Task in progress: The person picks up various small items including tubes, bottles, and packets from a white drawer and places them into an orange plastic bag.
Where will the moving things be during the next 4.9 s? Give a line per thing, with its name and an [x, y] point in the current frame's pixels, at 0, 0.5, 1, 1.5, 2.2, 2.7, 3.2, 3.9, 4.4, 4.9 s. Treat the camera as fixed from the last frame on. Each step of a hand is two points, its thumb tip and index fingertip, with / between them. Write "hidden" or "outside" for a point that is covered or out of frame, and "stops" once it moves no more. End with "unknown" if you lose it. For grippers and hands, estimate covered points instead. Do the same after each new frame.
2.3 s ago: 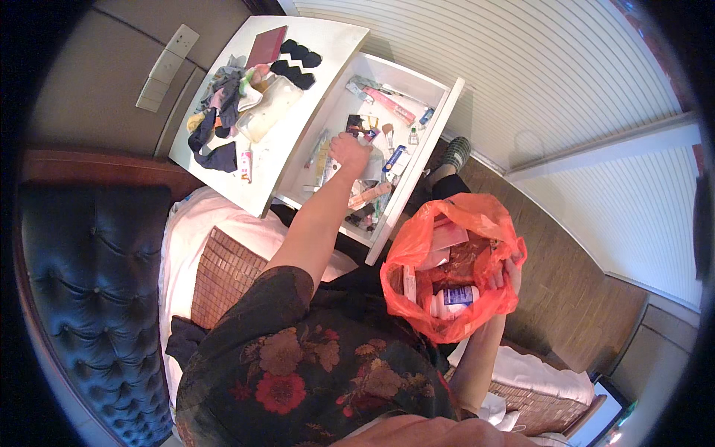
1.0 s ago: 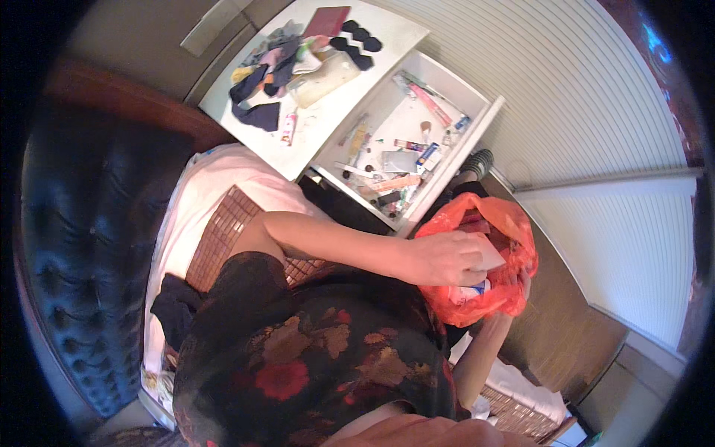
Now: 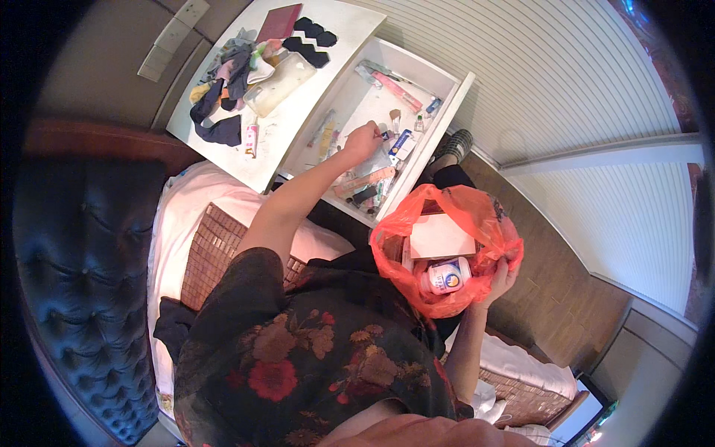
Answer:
orange plastic bag: [445, 248] [448, 248] [449, 247] [449, 248] [459, 259] [445, 256] stops
small purple tube: [382, 136] [402, 153] [395, 158] [393, 149] [452, 258] hidden hidden hidden hidden hidden
pink and blue toothbrush packs: [393, 88] [393, 88] [393, 88] [393, 88] [393, 88] [400, 91] [395, 136] [377, 127] [355, 109] [387, 119]
left hand: [382, 141]/[378, 135] [400, 141]/[411, 149] [400, 143]/[399, 162] [398, 137]/[398, 154] [459, 230]/[472, 226] [391, 98]/[403, 82] [370, 156]/[378, 144] [368, 137]/[360, 138] [354, 107]/[346, 110] [379, 120]/[373, 116]

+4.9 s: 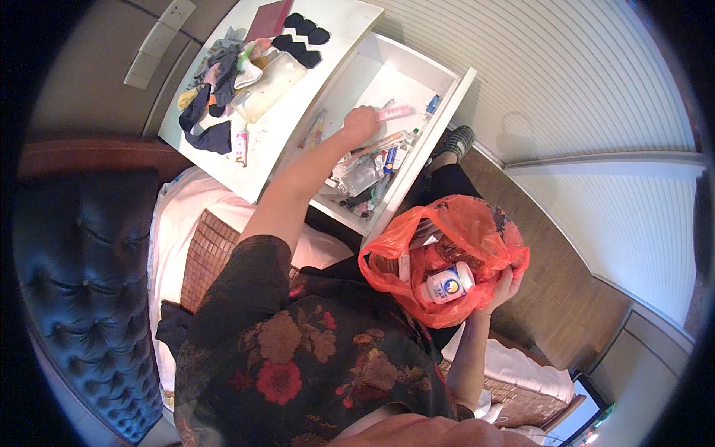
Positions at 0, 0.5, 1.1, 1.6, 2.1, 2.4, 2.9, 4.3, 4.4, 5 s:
orange plastic bag: [447, 259] [448, 258] [448, 255] [451, 251] [453, 246] [454, 249] [443, 270] stops
pink and blue toothbrush packs: [382, 116] [384, 136] [349, 118] [370, 195] [367, 216] [281, 132] [247, 114] [240, 119] stops
silver foil packet: [360, 178] [360, 178] [360, 178] [360, 178] [360, 178] [360, 178] [360, 178] [360, 178] [360, 178] [363, 158]
left hand: [374, 118]/[368, 114] [381, 146]/[374, 138] [357, 109]/[360, 117] [378, 194]/[374, 201] [374, 218]/[379, 224] [290, 141]/[281, 141] [250, 119]/[245, 105] [331, 138]/[326, 132] [333, 137]/[328, 130] [371, 177]/[380, 166]
right hand: [506, 266]/[514, 252] [505, 264]/[513, 251] [506, 262]/[513, 248] [508, 260]/[514, 247] [508, 259]/[518, 244] [508, 261]/[518, 244] [488, 293]/[496, 279] [493, 285]/[500, 272] stops

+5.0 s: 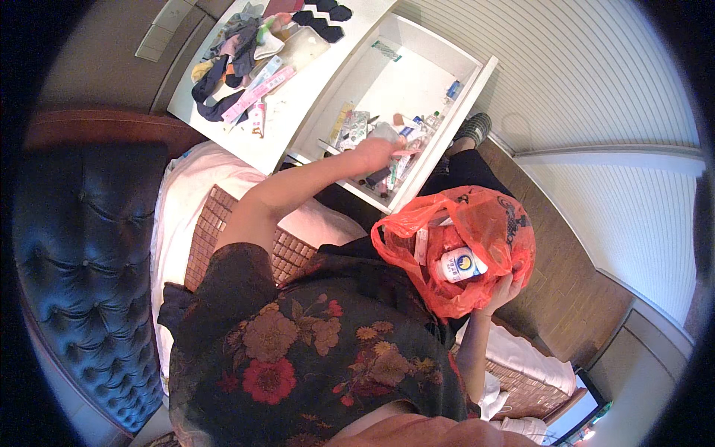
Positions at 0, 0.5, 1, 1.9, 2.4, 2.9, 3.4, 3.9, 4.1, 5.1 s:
pink and cream toothbrush packs: hidden [375, 139] [373, 129] [369, 108] [387, 135] [380, 127] [400, 137] [384, 126] [396, 138] [318, 73]
silver foil packet: [383, 136] [348, 97] stops
left hand: [388, 157]/[397, 147] [345, 108]/[340, 105] [391, 134]/[388, 128] [369, 115]/[364, 110] [391, 140]/[389, 133] [392, 123]/[393, 129] [406, 148]/[398, 145] [388, 109]/[399, 113] [404, 135]/[411, 133] [331, 86]/[316, 82]

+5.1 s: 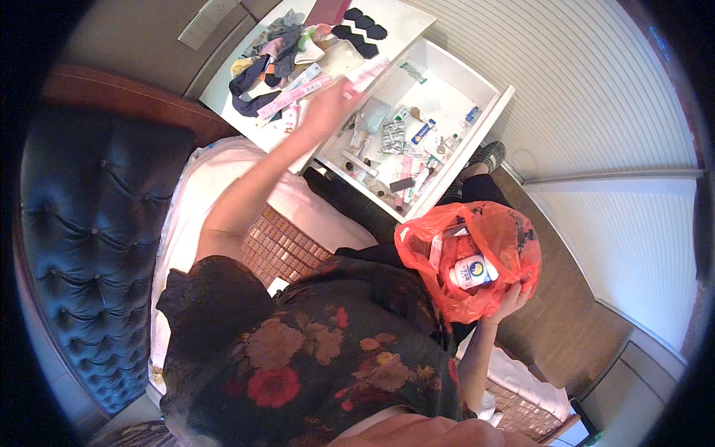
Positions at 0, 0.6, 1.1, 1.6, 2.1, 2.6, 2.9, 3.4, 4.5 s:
pink and cream toothbrush packs: [352, 85] [294, 71] stops
clear and pink toothbrush packs: hidden hidden hidden hidden [377, 141] [401, 175] [397, 163] [391, 152] [408, 183]
left hand: [363, 99]/[349, 93] [336, 97]/[332, 79] [366, 146]/[361, 139] [362, 137]/[363, 135] [394, 136]/[394, 142] [397, 177]/[391, 171] [392, 157]/[389, 155] [393, 156]/[391, 150] [425, 189]/[416, 186]

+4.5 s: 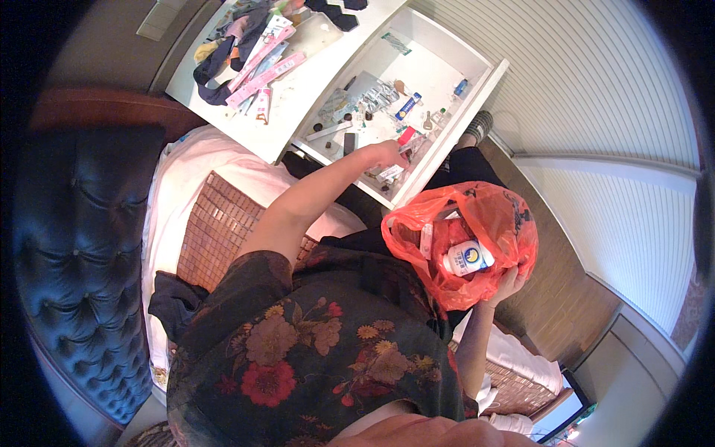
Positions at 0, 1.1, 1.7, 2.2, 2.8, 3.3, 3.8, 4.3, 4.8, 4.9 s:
clear and pink toothbrush packs: [393, 159] [403, 150] [338, 125] [350, 108] [275, 67] [276, 74] stops
white wrapped toothbrush: [330, 131] [330, 131] [330, 131] [330, 131] [330, 131] [364, 156] [358, 129] [362, 116] [318, 81] [296, 75]
left hand: [412, 166]/[402, 163] [403, 143]/[402, 132] [348, 126]/[340, 113] [359, 109]/[355, 111] [276, 83]/[270, 58] [374, 148]/[361, 145] [357, 128]/[356, 122] [365, 115]/[368, 113] [324, 92]/[319, 82] [298, 88]/[294, 74]

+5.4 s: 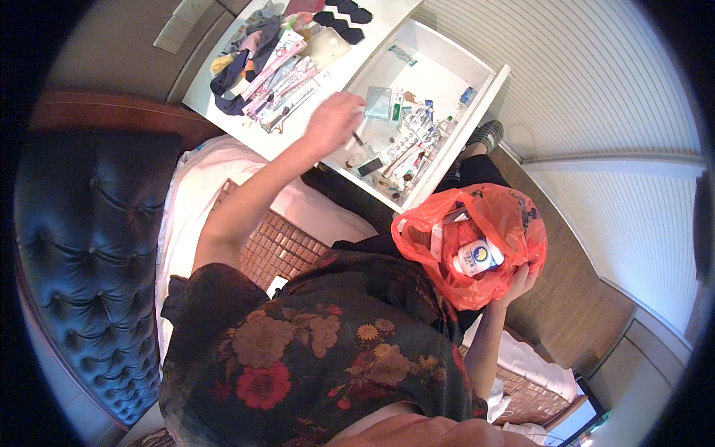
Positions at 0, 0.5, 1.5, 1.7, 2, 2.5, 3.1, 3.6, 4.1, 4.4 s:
orange plastic bag: [473, 246] [471, 248] [469, 248] [469, 248] [470, 249] [471, 247] [482, 245] [497, 256] [471, 231] [470, 232]
silver foil packet: [379, 103] [378, 104] [355, 92] [390, 97] [406, 100] [409, 119] [487, 212] [484, 262] [451, 233] [451, 233]
left hand: [357, 115]/[357, 100] [382, 115]/[372, 100] [366, 94]/[362, 93] [387, 94]/[394, 87] [405, 105]/[407, 97] [419, 112]/[424, 111] [476, 223]/[481, 218] [473, 253]/[500, 237] [474, 185]/[474, 194] [398, 62]/[401, 51]
right hand: [524, 260]/[530, 248] [524, 263]/[531, 251] [523, 264]/[531, 252] [524, 262]/[532, 251] [525, 263]/[533, 252] [526, 261]/[533, 249] [525, 262]/[530, 254] [572, 326]/[582, 316] [513, 274]/[527, 266] [510, 276]/[517, 269]

